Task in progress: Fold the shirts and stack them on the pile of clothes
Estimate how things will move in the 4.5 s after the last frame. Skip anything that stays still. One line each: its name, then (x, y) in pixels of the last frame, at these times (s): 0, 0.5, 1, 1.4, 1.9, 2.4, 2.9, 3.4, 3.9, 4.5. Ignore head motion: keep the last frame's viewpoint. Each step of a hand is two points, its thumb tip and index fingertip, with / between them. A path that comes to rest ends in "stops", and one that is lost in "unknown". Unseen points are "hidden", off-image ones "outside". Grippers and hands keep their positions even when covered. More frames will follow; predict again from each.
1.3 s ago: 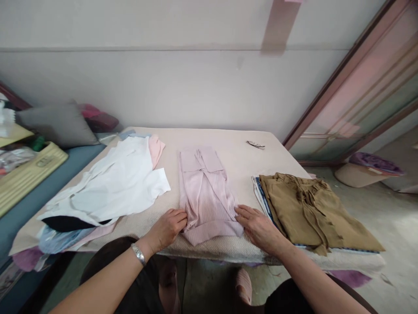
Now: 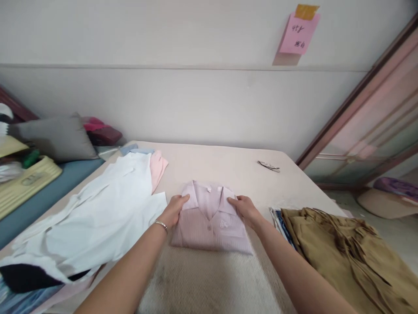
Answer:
pale pink ribbed shirt: (210, 219) (209, 216) (208, 216) (206, 216) (209, 214) (208, 211) (207, 213) (208, 216) (208, 241) (210, 240)
left hand: (191, 193)/(189, 199) (187, 196)/(185, 200) (187, 194)/(188, 191) (200, 197)/(194, 184) (197, 199)/(192, 186) (205, 231)/(203, 212) (179, 209)/(179, 209) (181, 227)/(177, 227) (177, 202)/(173, 211) (180, 204)/(179, 203)
right hand: (228, 199)/(230, 202) (227, 194)/(230, 191) (228, 193)/(231, 186) (213, 194)/(220, 183) (217, 196)/(222, 185) (209, 232)/(214, 213) (233, 211)/(238, 208) (232, 223)/(237, 231) (239, 213)/(248, 226) (238, 210)/(240, 215)

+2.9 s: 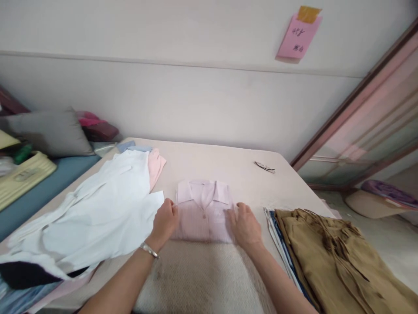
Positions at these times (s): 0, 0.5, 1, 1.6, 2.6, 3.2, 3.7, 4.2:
pale pink ribbed shirt: (204, 213) (205, 215) (204, 239) (206, 238) (207, 236) (206, 231) (327, 246) (334, 257)
left hand: (176, 208)/(176, 208) (178, 225)/(175, 226) (174, 201)/(171, 210) (178, 203)/(177, 202) (178, 215)/(177, 218) (186, 212)/(182, 217) (291, 213)/(282, 213) unknown
right hand: (229, 211)/(234, 208) (228, 222)/(232, 230) (235, 213)/(243, 226) (234, 209)/(235, 215) (231, 220)/(234, 226) (233, 220)/(233, 221) (374, 231)/(368, 231) (383, 253)/(382, 257)

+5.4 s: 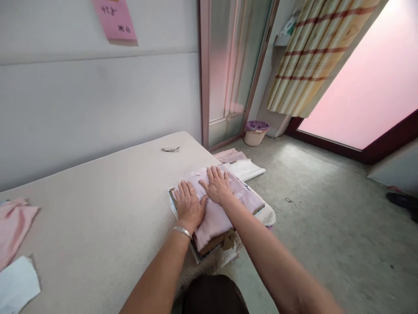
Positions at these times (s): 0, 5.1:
left hand: (207, 195)/(189, 183) outside

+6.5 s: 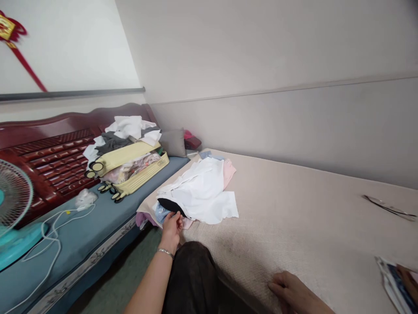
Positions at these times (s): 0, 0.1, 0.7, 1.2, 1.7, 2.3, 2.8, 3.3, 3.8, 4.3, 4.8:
white blouse with black collar: (199, 190) (200, 190) (208, 186) (250, 202) (250, 205) (248, 207) (257, 217) (266, 233) (267, 239) stops
left hand: (182, 209)/(177, 214) (183, 207)/(177, 212) (213, 190)/(204, 195) (267, 194)/(264, 184) (274, 200)/(265, 178) (270, 205)/(267, 192) (267, 242)/(260, 230) (253, 210)/(248, 214) (245, 233)/(246, 226) (235, 214)/(235, 217) (249, 226)/(248, 224)
right hand: (267, 286)/(280, 298) (267, 286)/(280, 298) (269, 282)/(278, 292) (293, 226)/(295, 221) (279, 221)/(286, 203) (292, 221)/(287, 226) (333, 223)/(327, 226) unknown

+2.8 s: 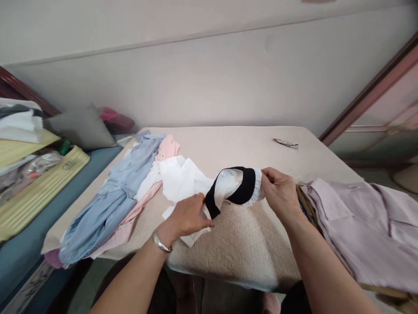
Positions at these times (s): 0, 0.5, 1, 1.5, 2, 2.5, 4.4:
white blouse with black collar: (202, 192) (212, 205) (215, 207) (214, 206) (215, 207) (209, 203) (222, 179)
left hand: (212, 218)/(205, 207) (192, 191)/(189, 196) (192, 216)/(193, 207) (179, 200)/(180, 203) (196, 205)/(196, 203) (186, 192)/(188, 196) (175, 196)/(177, 198)

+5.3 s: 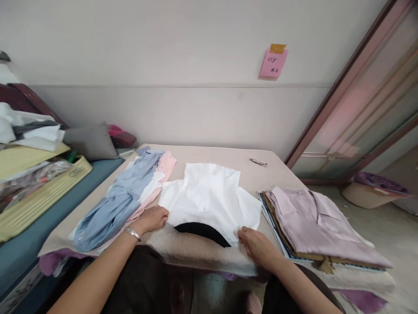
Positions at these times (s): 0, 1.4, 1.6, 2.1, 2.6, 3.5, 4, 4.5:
left hand: (166, 218)/(164, 222) (186, 163)/(185, 165) (191, 163)/(188, 163) (202, 174)/(198, 167) (200, 172)/(195, 166) (201, 205)/(199, 194) (204, 203)/(204, 194) (197, 201)/(191, 191)
right hand: (244, 239)/(241, 243) (238, 171)/(240, 174) (237, 169)/(239, 170) (216, 180)/(221, 173) (219, 182)/(225, 175) (207, 212)/(210, 199) (208, 210)/(210, 198) (200, 176)/(204, 170)

